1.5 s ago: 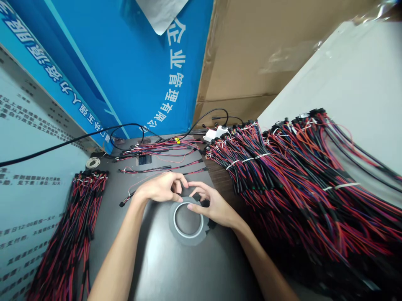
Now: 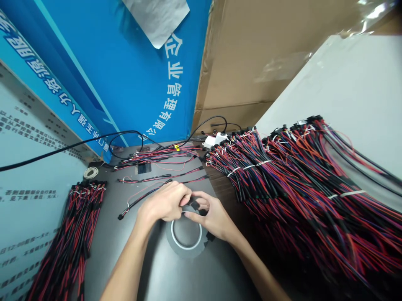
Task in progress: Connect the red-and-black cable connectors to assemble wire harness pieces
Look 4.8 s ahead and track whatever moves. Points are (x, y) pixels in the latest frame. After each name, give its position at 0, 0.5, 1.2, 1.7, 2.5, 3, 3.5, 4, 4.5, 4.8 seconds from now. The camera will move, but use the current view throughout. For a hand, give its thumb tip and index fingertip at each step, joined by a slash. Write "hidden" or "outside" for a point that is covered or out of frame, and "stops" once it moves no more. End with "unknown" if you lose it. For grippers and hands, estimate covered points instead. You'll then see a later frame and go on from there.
left hand: (175, 210)/(180, 206) (186, 201)/(185, 196) (178, 206)/(192, 187) (187, 209)/(196, 186) (187, 209)/(196, 190) (186, 208)/(195, 193) (190, 212)/(193, 197) (190, 209)/(195, 192) (190, 209)/(199, 192) (186, 206)/(197, 191)

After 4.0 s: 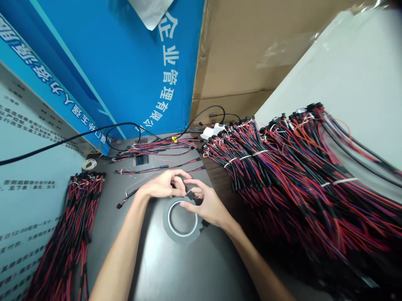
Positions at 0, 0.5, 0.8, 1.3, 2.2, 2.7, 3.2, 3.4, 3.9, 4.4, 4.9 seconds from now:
red-and-black cable harness: (151, 180) (151, 180) (151, 180) (151, 180) (170, 184) (168, 174) (157, 165) (155, 166) (155, 169) (152, 172) (151, 177)
left hand: (185, 198)/(191, 181) (186, 197)/(194, 182) (181, 194)/(193, 181) (179, 208)/(186, 183) (171, 172)/(170, 169) (166, 174)/(166, 174) (153, 175)/(156, 171) (146, 175)/(151, 176) (153, 180)/(158, 176) (111, 177)/(117, 175) (117, 196)/(123, 194)
right hand: (182, 205)/(183, 184) (182, 205)/(184, 183) (181, 206)/(183, 184) (182, 206)/(184, 183) (186, 187)/(183, 178) (178, 175)/(179, 174) (177, 173)/(178, 176) (176, 172)/(177, 175) (175, 174)/(176, 174) (175, 176)/(177, 177) (175, 179)/(178, 180)

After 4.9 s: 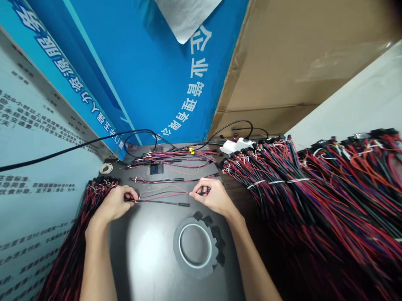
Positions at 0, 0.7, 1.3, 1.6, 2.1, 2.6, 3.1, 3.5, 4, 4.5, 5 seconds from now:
red-and-black cable harness: (168, 194) (167, 192) (169, 191) (170, 192) (169, 191) (168, 186) (168, 189) (169, 189) (178, 186) (179, 189) (177, 190)
left hand: (130, 204)/(136, 202) (128, 199)/(135, 197) (127, 197)/(134, 196) (126, 198)/(133, 196) (128, 197)/(132, 197) (129, 191)/(135, 186) (134, 195)/(143, 191) (133, 195)/(140, 195) (182, 184)/(189, 182) (188, 190)/(191, 192) (186, 188)/(189, 190)
right hand: (191, 194)/(194, 196) (190, 190)/(192, 192) (196, 192)/(191, 186) (196, 191)/(191, 187) (195, 191)/(190, 187) (195, 189)/(191, 187) (195, 190)/(192, 192) (198, 192)/(190, 186) (200, 191)/(191, 174) (198, 190)/(190, 175) (194, 188)/(191, 176)

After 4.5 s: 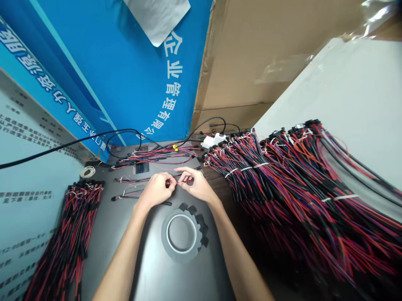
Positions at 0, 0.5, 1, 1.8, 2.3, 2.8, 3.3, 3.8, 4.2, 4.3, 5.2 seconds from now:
red-and-black cable harness: (165, 185) (163, 186) (163, 187) (164, 183) (163, 182) (164, 182) (168, 186) (170, 185) (170, 187) (170, 189) (164, 197)
left hand: (173, 185)/(176, 187) (172, 184)/(174, 185) (170, 186)/(174, 188) (173, 185)/(173, 186) (170, 184)/(172, 184) (173, 184)/(174, 185) (185, 182)/(184, 185) (187, 181)/(186, 184) (190, 182)/(189, 184) (191, 184)/(190, 186) (185, 183)/(185, 189)
right hand: (182, 184)/(174, 171) (179, 183)/(175, 172) (187, 177)/(180, 168) (195, 172)/(194, 173) (194, 178)/(194, 178) (192, 180)/(192, 174) (196, 174)/(196, 164) (194, 178)/(195, 164) (194, 180)/(195, 162) (195, 181)/(194, 159) (188, 179)/(190, 177)

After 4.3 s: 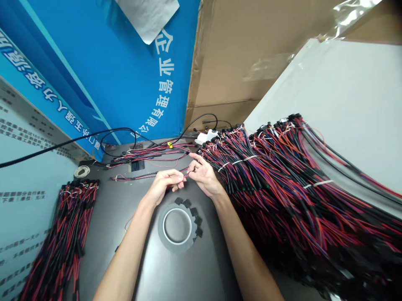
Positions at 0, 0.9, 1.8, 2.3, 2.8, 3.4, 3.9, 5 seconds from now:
red-and-black cable harness: (165, 184) (160, 193) (161, 192) (160, 190) (159, 192) (160, 189) (162, 188) (161, 186)
left hand: (185, 178)/(184, 181) (180, 179)/(180, 185) (186, 182)/(185, 183) (182, 179)/(182, 182) (181, 179)/(182, 182) (181, 177)/(180, 180) (182, 180)/(183, 182) (176, 187)/(177, 188)
right hand: (189, 175)/(188, 155) (183, 175)/(185, 173) (186, 175)/(186, 168) (184, 178)/(189, 172) (184, 176)/(184, 175) (184, 175)/(184, 174) (186, 176)/(186, 169) (189, 180)/(185, 167)

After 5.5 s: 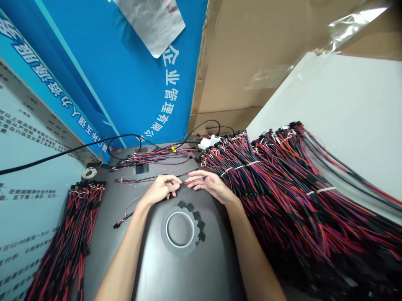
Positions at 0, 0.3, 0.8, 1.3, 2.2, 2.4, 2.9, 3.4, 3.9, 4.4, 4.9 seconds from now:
left hand: (181, 186)/(181, 186) (181, 185)/(180, 186) (175, 187)/(177, 187) (176, 188)/(177, 187) (172, 189)/(175, 189) (169, 191)/(172, 191) (165, 191)/(168, 192) stops
right hand: (202, 180)/(189, 175) (189, 183)/(189, 174) (188, 179)/(190, 169) (181, 184)/(184, 171) (180, 183)/(186, 169) (180, 183)/(187, 169) (180, 182)/(188, 169) (184, 180)/(187, 191) (174, 188)/(174, 189) stops

